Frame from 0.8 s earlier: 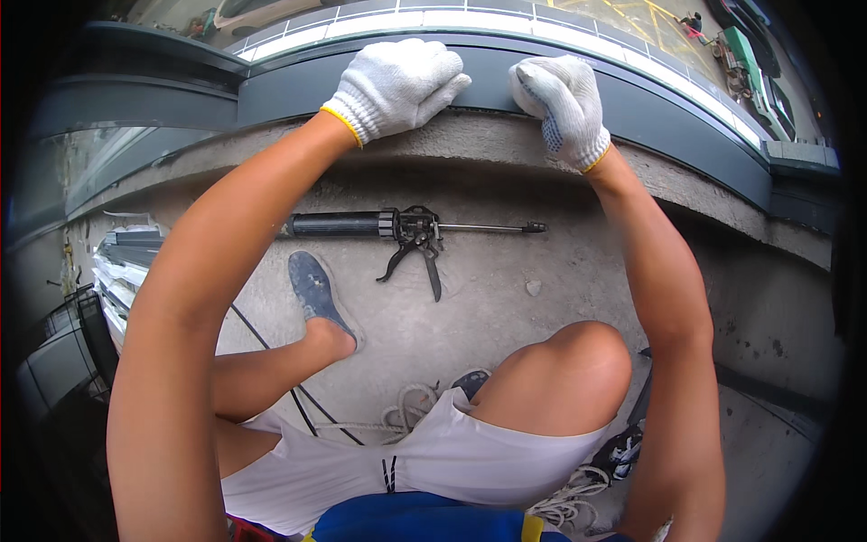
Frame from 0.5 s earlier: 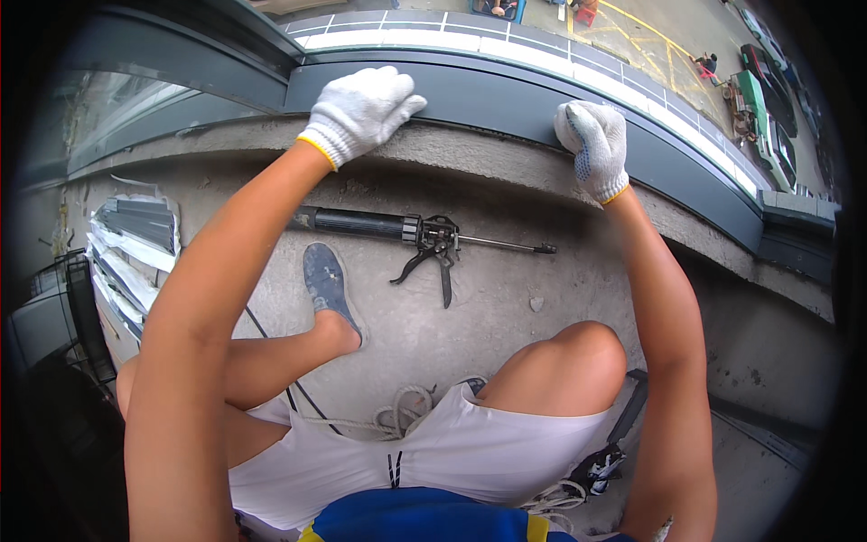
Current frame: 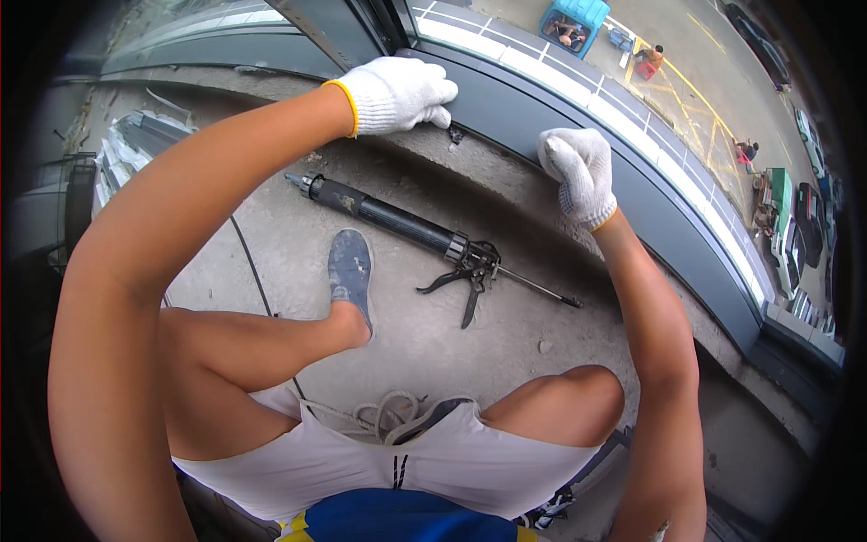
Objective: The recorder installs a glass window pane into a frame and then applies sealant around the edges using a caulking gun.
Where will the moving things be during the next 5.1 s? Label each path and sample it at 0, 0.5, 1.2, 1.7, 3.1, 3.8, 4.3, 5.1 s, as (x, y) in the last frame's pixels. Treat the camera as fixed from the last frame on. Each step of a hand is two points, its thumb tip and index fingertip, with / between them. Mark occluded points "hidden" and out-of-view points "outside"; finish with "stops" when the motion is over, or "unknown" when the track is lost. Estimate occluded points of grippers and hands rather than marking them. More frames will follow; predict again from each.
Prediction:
long gray metal window trim strip: (616, 179) (592, 163) (593, 174) (594, 179) (599, 170) (576, 154) (576, 155) (576, 163)
left hand: (443, 115)/(431, 99) (432, 106)/(433, 107) (444, 106)/(475, 96) (451, 94)/(454, 88) (448, 125)/(447, 120) (503, 144)/(483, 124) (445, 119)/(431, 113) (448, 125)/(438, 123)
right hand: (546, 137)/(557, 166) (492, 118)/(511, 143) (653, 241)/(654, 207) (659, 231)/(660, 216) (644, 235)/(650, 231) (624, 224)/(639, 220) (469, 97)/(494, 123) (474, 99)/(488, 126)

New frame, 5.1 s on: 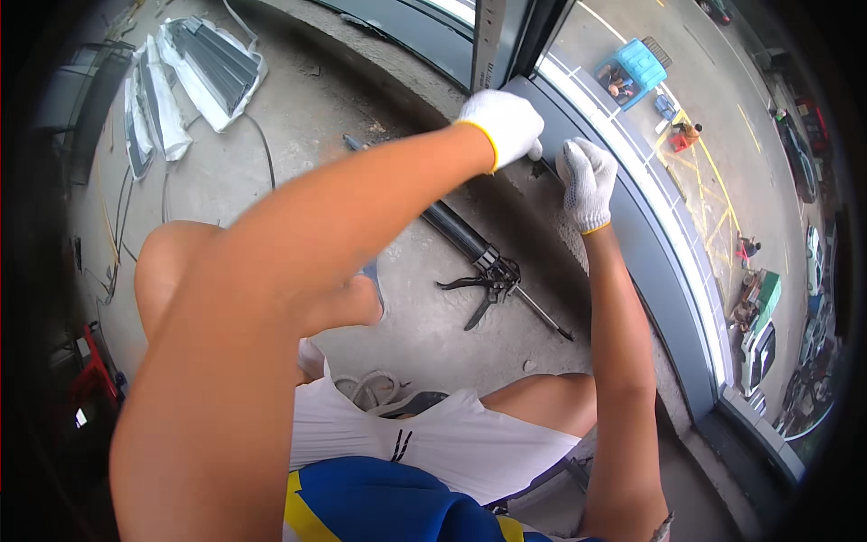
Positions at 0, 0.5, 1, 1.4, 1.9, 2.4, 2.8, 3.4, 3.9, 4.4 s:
long gray metal window trim strip: (631, 233) (628, 214) (623, 211) (655, 280) (666, 294) (641, 249) (630, 235) stops
left hand: (531, 156)/(521, 149) (528, 120)/(507, 148) (529, 122)/(505, 146) (499, 104)/(483, 131) (487, 85)/(470, 112) (498, 94)/(471, 117) (508, 107)/(486, 125) (441, 210)/(446, 230) (427, 108)/(418, 99) unknown
right hand: (565, 146)/(566, 172) (571, 135)/(573, 158) (535, 108)/(537, 131) (700, 315)/(680, 327) (720, 387)/(707, 384) (726, 377)/(717, 372) (724, 345)/(711, 336) (528, 72)/(531, 109) (551, 98)/(546, 132) (590, 408)/(592, 400)

